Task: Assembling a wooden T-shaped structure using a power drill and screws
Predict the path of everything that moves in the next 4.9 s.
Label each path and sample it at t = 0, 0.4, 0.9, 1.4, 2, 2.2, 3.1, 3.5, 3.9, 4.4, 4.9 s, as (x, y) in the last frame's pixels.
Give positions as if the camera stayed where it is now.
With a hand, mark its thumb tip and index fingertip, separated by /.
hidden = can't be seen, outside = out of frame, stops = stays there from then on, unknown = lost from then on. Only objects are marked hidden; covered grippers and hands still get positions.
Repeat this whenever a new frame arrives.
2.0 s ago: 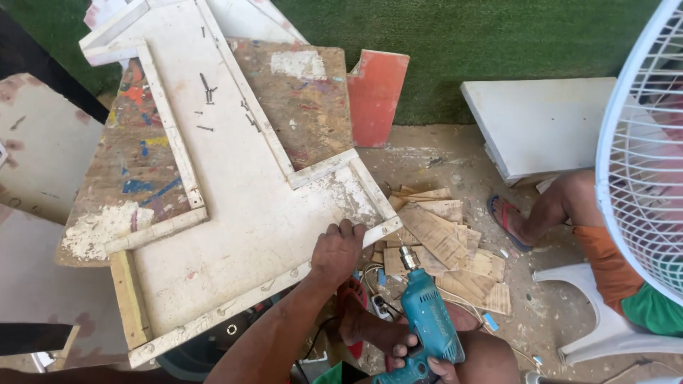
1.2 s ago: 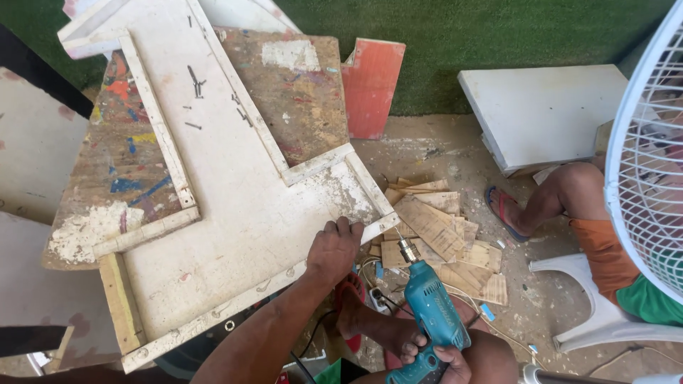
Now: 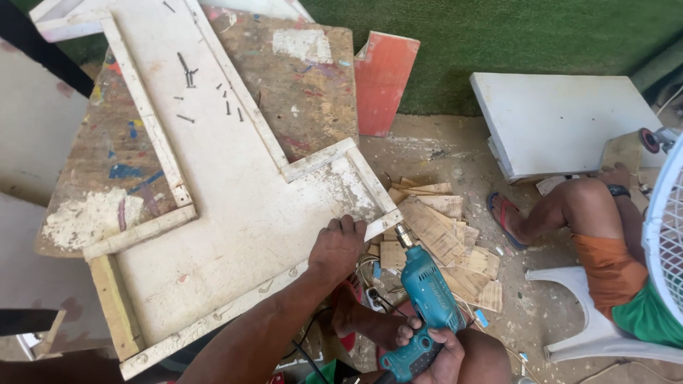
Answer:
teal power drill: (429, 297) (430, 289) (438, 312) (352, 263) (343, 248) (341, 245) (338, 245) (333, 236) (328, 228) (334, 225) (361, 261)
white T-shaped wooden frame: (224, 165) (225, 177) (223, 177) (217, 152) (221, 146) (223, 146) (222, 146) (215, 145) (214, 142) (223, 141) (239, 127)
left hand: (354, 239)/(352, 227) (354, 235)/(352, 226) (361, 245)/(352, 228) (213, 201)/(182, 175) (215, 206)/(185, 177) (214, 207)/(185, 178) (207, 209)/(173, 181) (206, 208)/(171, 181) (205, 209)/(168, 182) (203, 221)/(178, 193) (235, 210)/(211, 184)
right hand: (434, 332)/(418, 322) (439, 329)/(422, 318) (426, 340)/(405, 322) (356, 297)/(339, 273) (346, 283)/(332, 260) (346, 280)/(332, 259) (337, 278)/(328, 266) (329, 266)/(322, 261) (325, 257)/(320, 251) (340, 252)/(329, 245) (367, 296)/(347, 272)

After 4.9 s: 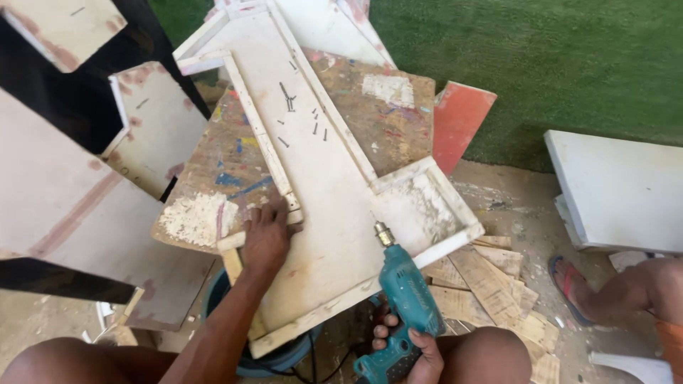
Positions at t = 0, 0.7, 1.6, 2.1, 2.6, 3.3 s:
teal power drill: (409, 297) (373, 287) (371, 282) (369, 276) (366, 274) (407, 300)
white T-shaped wooden frame: (315, 155) (326, 147) stops
left hand: (298, 227)/(282, 201) (307, 223)/(304, 206) (312, 223)/(303, 206) (313, 224)/(307, 208) (313, 224)/(308, 208) (312, 211)/(310, 205)
right hand: (411, 334)/(393, 305) (374, 325)/(366, 298) (371, 316)/(358, 297) (370, 311)/(357, 293) (364, 306)/(352, 292) (410, 345)/(390, 327)

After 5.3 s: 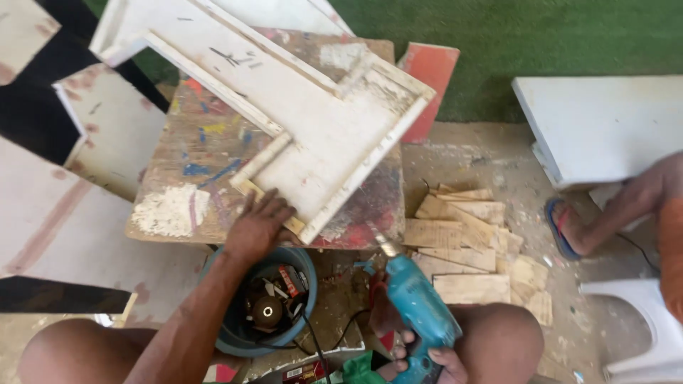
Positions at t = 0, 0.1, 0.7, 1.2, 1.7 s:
teal power drill: (418, 304) (407, 314) (373, 302) (373, 297) (372, 287)
white T-shaped wooden frame: (277, 96) (280, 93) (286, 87) (282, 87) (281, 74)
left hand: (292, 239)/(292, 208) (290, 233)/(289, 203) (289, 225)/(294, 200) (286, 225)/(294, 201) (290, 220)/(294, 197)
right hand: (434, 355)/(407, 329) (426, 360)/(402, 336) (386, 339)/(363, 328) (388, 334)/(366, 317) (387, 328)/(366, 309)

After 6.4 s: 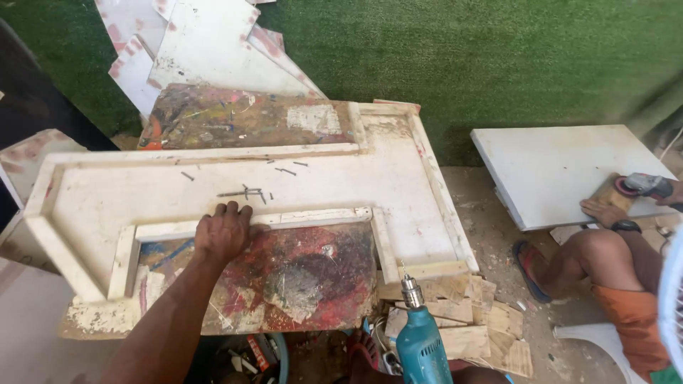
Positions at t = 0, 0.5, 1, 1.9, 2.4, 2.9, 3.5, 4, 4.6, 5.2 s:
teal power drill: hidden hidden (398, 333) (369, 244) (369, 243) (366, 239) (362, 236) stops
white T-shaped wooden frame: (277, 187) (224, 215) (223, 221) (249, 215) stops
left hand: (254, 227)/(237, 219) (235, 260)/(219, 266) (258, 265)/(236, 285) (284, 282)/(280, 247) (286, 284)/(283, 246) (285, 288)/(282, 247) (286, 288)/(282, 250) (284, 287)/(281, 247) (286, 282)/(281, 251) (289, 284)/(282, 247)

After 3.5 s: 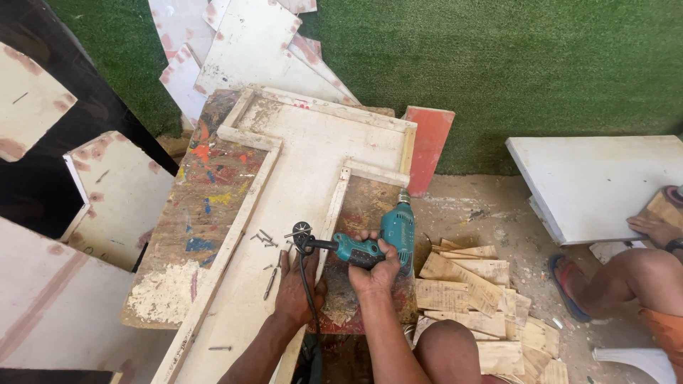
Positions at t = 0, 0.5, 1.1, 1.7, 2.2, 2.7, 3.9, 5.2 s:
teal power drill: (396, 239) (398, 236) (396, 241) (394, 239) (393, 233) (391, 225) (425, 313) (511, 313)
white T-shaped wooden frame: (290, 210) (288, 208) (286, 210) (288, 211) (290, 207) (290, 204) (268, 224) (263, 255)
left hand: (320, 284)/(317, 248) (317, 284)/(316, 245) (319, 279)/(316, 248) (322, 281)/(317, 245) (323, 287)/(318, 242) (323, 284)/(316, 242) (318, 259)/(303, 227) (167, 383)/outside
right hand: (381, 240)/(381, 233) (384, 247)/(383, 232) (384, 253)/(382, 238) (381, 250)/(379, 236) (378, 237)/(378, 231) (374, 229)/(373, 221) (437, 352)/(416, 311) (512, 375)/(479, 307)

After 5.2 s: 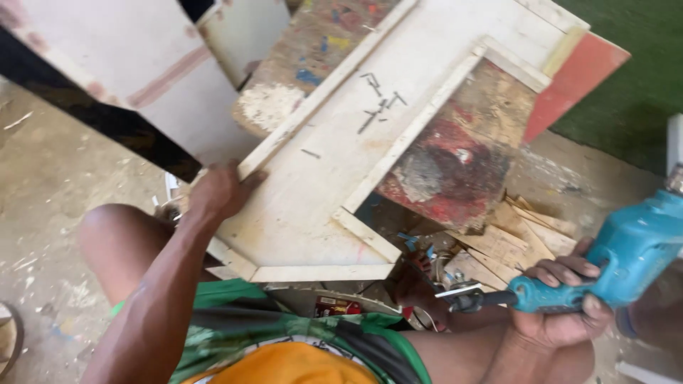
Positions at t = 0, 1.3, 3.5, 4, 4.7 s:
teal power drill: (632, 251) (581, 238) (411, 280) (380, 315) (367, 316)
white T-shaped wooden frame: (374, 112) (373, 106) (387, 84) (368, 104) (381, 109)
left hand: (263, 175)/(238, 182) (284, 170)/(264, 165) (274, 224)/(286, 210) (286, 229)/(295, 224) (252, 205)/(269, 205)
right hand: (593, 302)/(590, 236) (561, 280)/(550, 229) (434, 332)/(393, 294) (402, 368)/(368, 329) (386, 360)/(355, 329)

